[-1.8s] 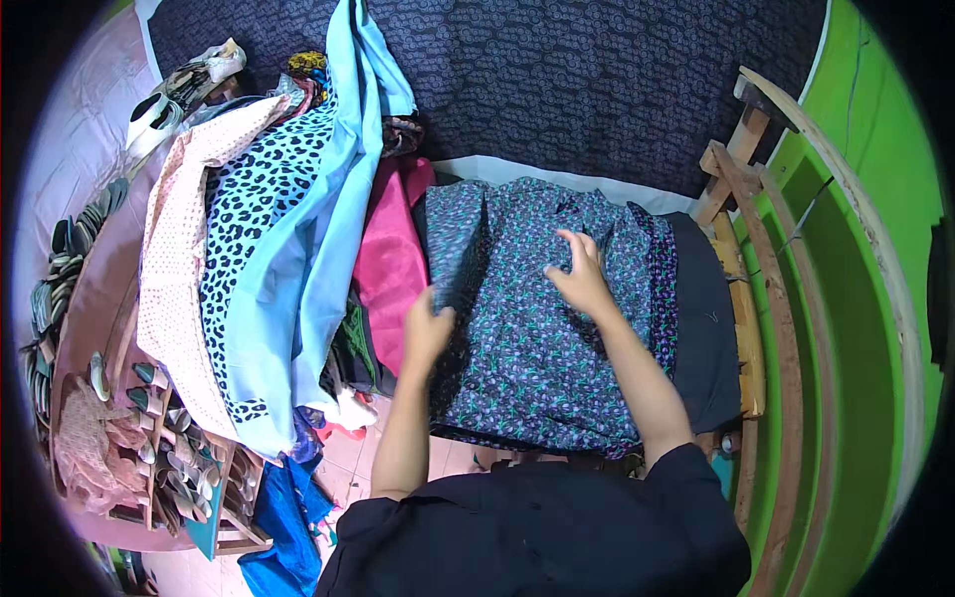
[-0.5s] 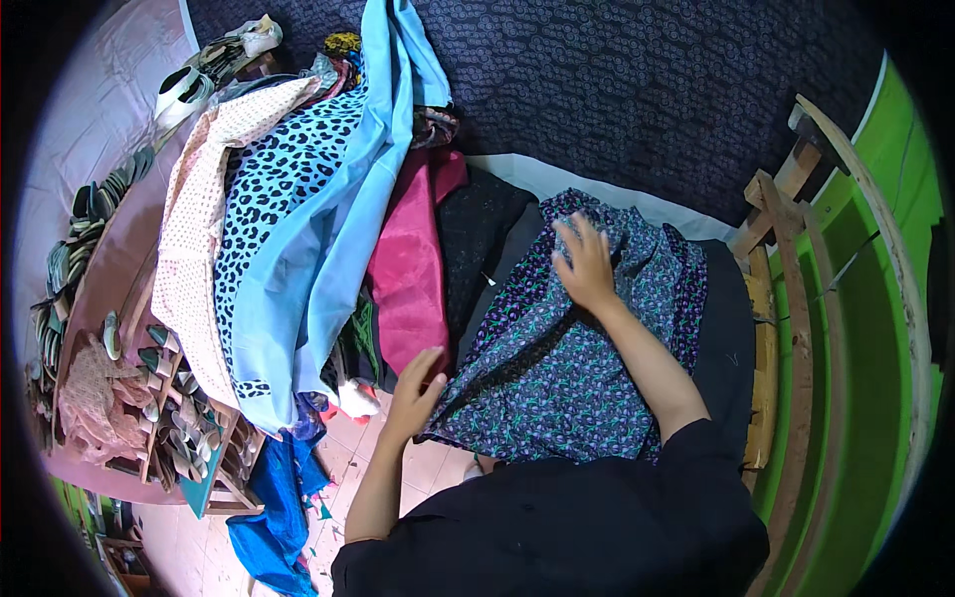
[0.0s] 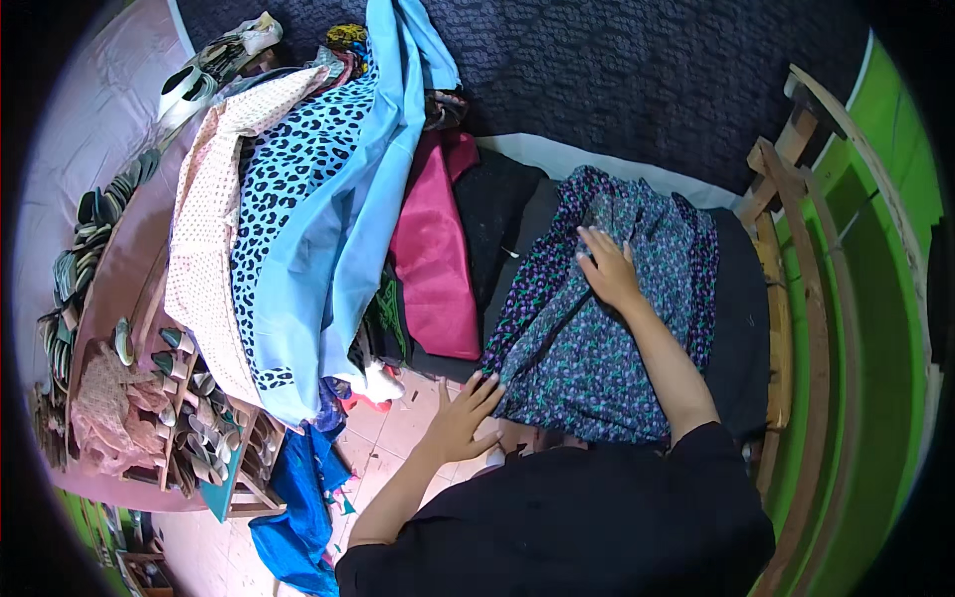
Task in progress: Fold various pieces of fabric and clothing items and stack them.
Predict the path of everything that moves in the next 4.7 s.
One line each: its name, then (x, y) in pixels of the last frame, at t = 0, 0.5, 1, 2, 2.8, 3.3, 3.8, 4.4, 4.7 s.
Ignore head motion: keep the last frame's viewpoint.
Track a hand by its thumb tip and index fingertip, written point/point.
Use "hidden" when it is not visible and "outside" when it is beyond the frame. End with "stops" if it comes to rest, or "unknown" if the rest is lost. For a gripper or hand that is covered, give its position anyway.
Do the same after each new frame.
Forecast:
dark purple and green floral fabric: (600, 310) (607, 306) (607, 306) (590, 351) (613, 261) (606, 275) (600, 275) (609, 174) (574, 349)
left hand: (499, 432)/(500, 388) (424, 367)/(450, 335) (465, 349)/(494, 323) (412, 391)/(422, 369) (499, 157)/(500, 181) (546, 199)/(513, 213) (552, 209)/(546, 220) (499, 182)/(505, 155) (459, 360)/(469, 355)
right hand: (579, 261)/(582, 234) (691, 368)/(700, 339) (646, 419)/(691, 397) (675, 455)/(669, 449) (755, 272)/(753, 260) (693, 227)/(703, 241) (671, 234)/(670, 235) (737, 241)/(756, 205) (668, 408)/(665, 387)

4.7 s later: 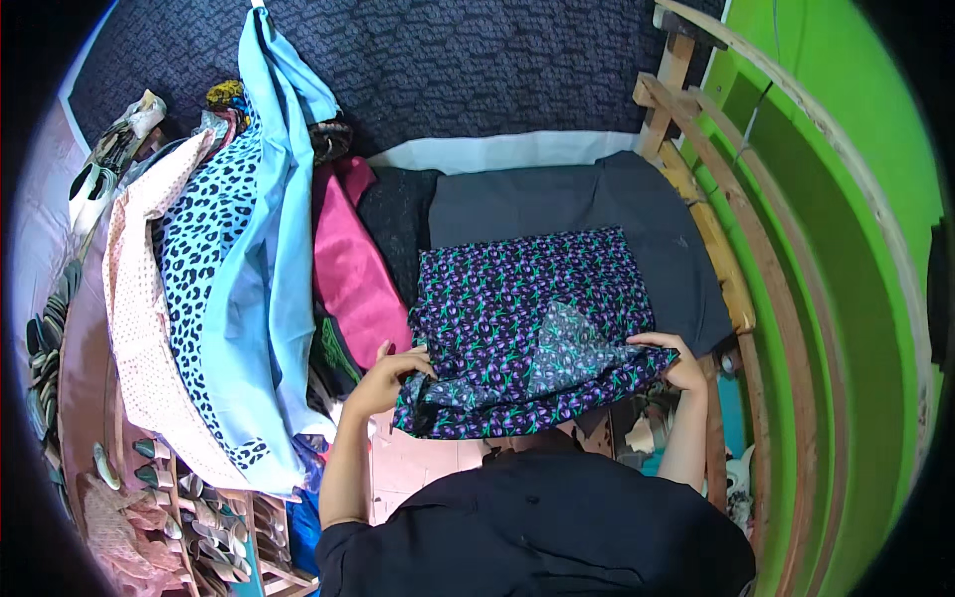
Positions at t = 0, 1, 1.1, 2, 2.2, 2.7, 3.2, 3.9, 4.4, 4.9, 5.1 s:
dark purple and green floral fabric: (530, 336) (521, 317) (519, 322) (532, 334) (537, 331) (527, 325) (534, 317) (519, 307) (476, 332) (479, 330) (476, 275)
left hand: (423, 385)/(431, 377) (428, 320)/(408, 330) (418, 323)/(399, 329) (489, 318)/(472, 285) (472, 319)/(454, 286) (551, 374)/(533, 320) (547, 383)/(543, 320) (556, 359)/(550, 325) (458, 415)/(444, 397) (410, 397)/(398, 383) (398, 375)/(380, 359)
right hand: (642, 359)/(632, 340) (614, 282)/(625, 284) (615, 296)/(628, 289) (602, 300)/(616, 274) (643, 306)/(660, 286) (625, 355)/(655, 333) (608, 352)/(618, 347) (566, 324)/(569, 294) (498, 388)/(452, 362) (487, 373)/(440, 353) (501, 328)/(485, 288)

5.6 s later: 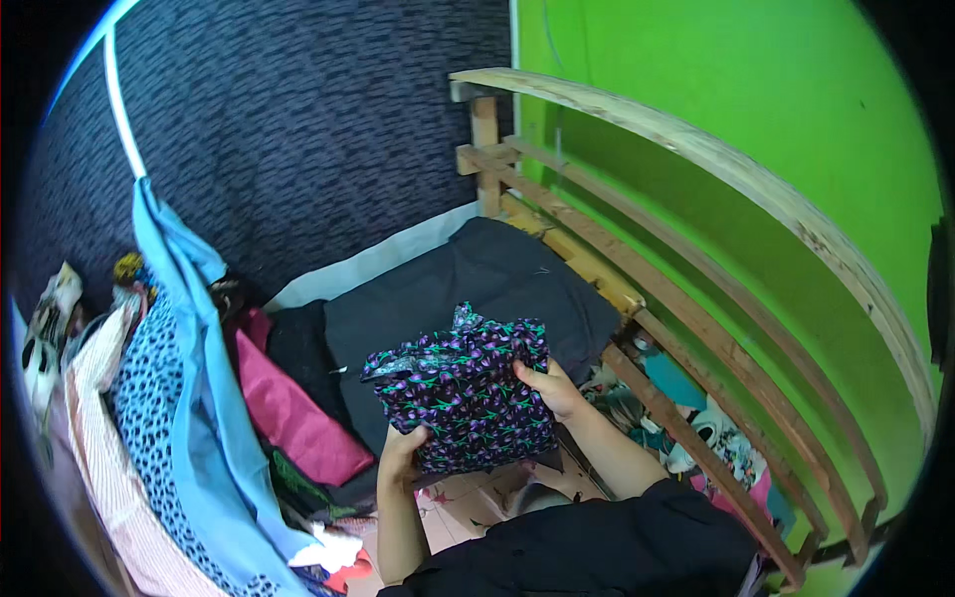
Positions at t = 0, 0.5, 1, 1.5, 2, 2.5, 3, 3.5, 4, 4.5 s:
dark purple and green floral fabric: (466, 394) (555, 336) (599, 194) (587, 43) (606, 72) (597, 71) (604, 90) stops
left hand: (425, 429)/(430, 388) (515, 327)/(508, 309) (530, 157)/(550, 156) (559, 6)/(558, 31) (592, 57)/(592, 40) (585, 42)/(585, 42) (444, 327)/(440, 308) (324, 582)/(306, 582) (195, 550)/(162, 554) (174, 552)/(161, 536)
right hand: (513, 363)/(500, 354) (587, 366)/(643, 298) (617, 294)/(659, 212) (579, 97)/(619, 38) (579, 103)/(613, 80) (593, 94)/(617, 65) (548, 245)/(552, 226) (407, 426)/(400, 419) (331, 557)/(324, 556) outside

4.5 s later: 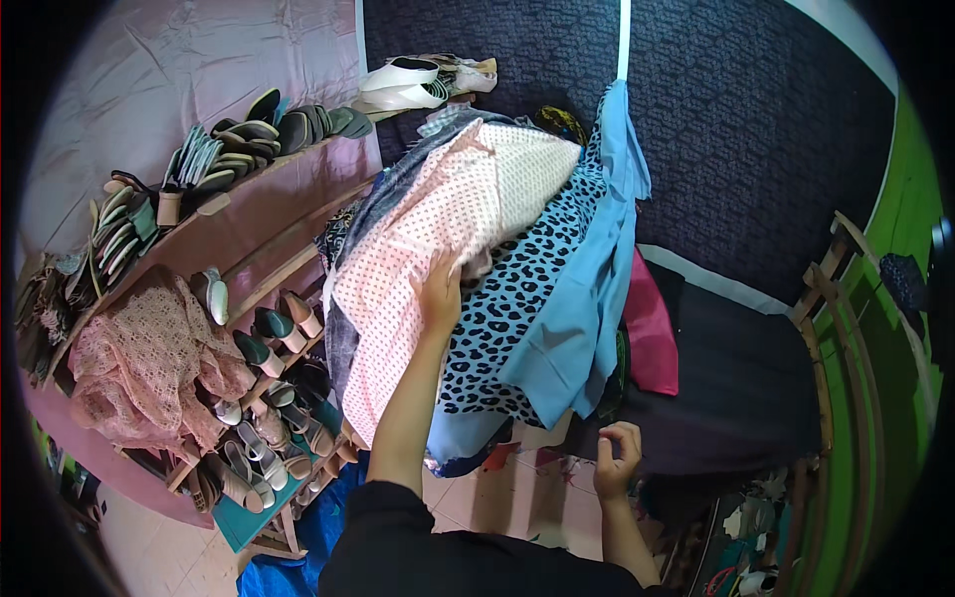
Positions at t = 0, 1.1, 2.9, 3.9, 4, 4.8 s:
pale pink dotted fabric: (425, 246) outside outside outside outside outside
left hand: (458, 269)/(458, 251) outside (464, 521)/(461, 518) outside outside (538, 592)/(537, 582)
right hand: (605, 439)/(605, 434) outside outside outside outside unknown

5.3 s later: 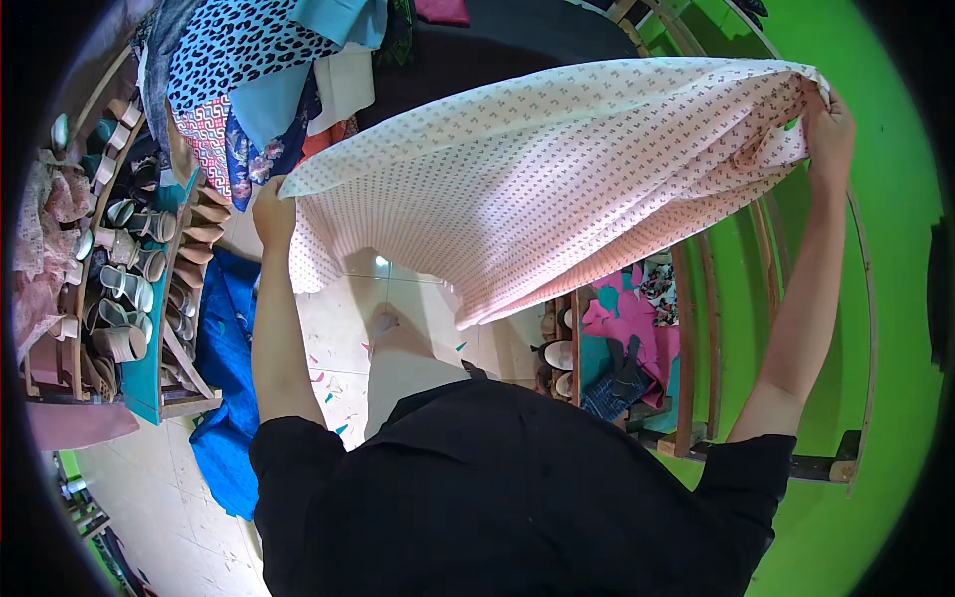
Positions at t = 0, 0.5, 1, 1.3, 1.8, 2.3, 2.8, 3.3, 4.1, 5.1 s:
pale pink dotted fabric: (537, 179) (488, 282) (504, 312) (531, 340) (526, 312) (506, 290) (502, 287) (508, 282) (528, 291) (538, 287)
left hand: (288, 184)/(287, 177) (246, 265)/(248, 251) (470, 300)/(505, 284) (509, 355)/(530, 350) (460, 274)/(469, 269) (485, 298)/(500, 291) (501, 222)/(506, 204) (494, 244)/(496, 224) (474, 267)/(462, 250) (502, 231)/(510, 223)
right hand: (807, 69)/(800, 69) (700, 352)/(693, 340) (613, 375)/(596, 355) (621, 386)/(608, 369) (603, 397)/(589, 374) (522, 248)/(518, 247) (524, 254)/(524, 242) (560, 244)/(561, 225) (600, 238)/(601, 228) (596, 250)/(631, 212)

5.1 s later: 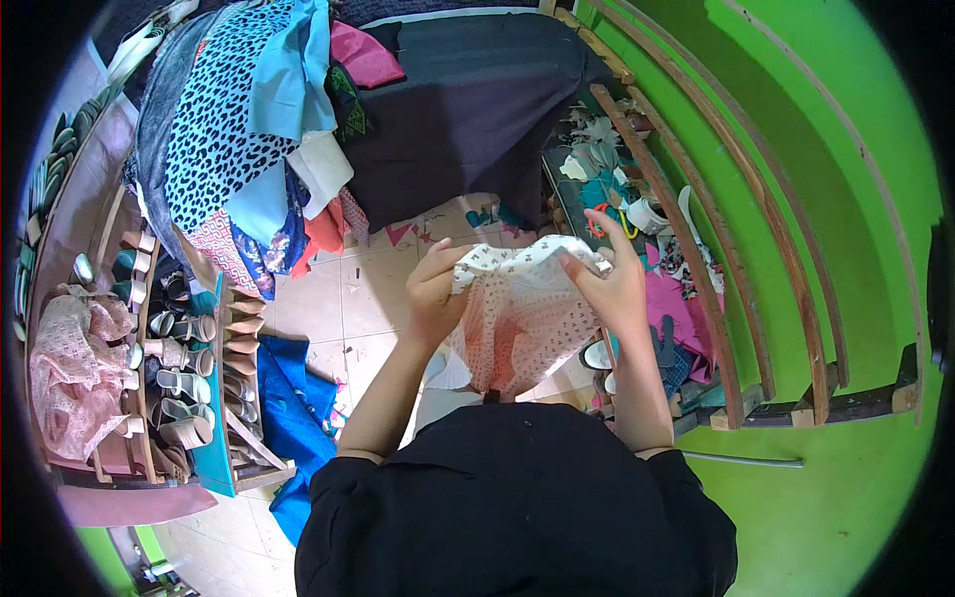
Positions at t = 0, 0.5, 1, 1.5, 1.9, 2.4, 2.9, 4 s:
pale pink dotted fabric: (519, 313) (491, 322) (497, 330) (496, 337) (496, 326) (460, 300) (475, 242) (399, 235)
left hand: (474, 272)/(477, 264) (463, 283)/(473, 265) (455, 300)/(480, 287) (498, 301)/(503, 289) (485, 271)/(484, 256) (344, 160)/(346, 164) (233, 96)/(238, 105) (167, 96)/(169, 108)
right hand: (565, 263)/(592, 214) (524, 288)/(502, 259) (539, 277)/(528, 260) (503, 266)/(506, 263) (510, 257)/(501, 258) (625, 253)/(610, 215) (728, 303)/(721, 296) (702, 378)/(702, 379)

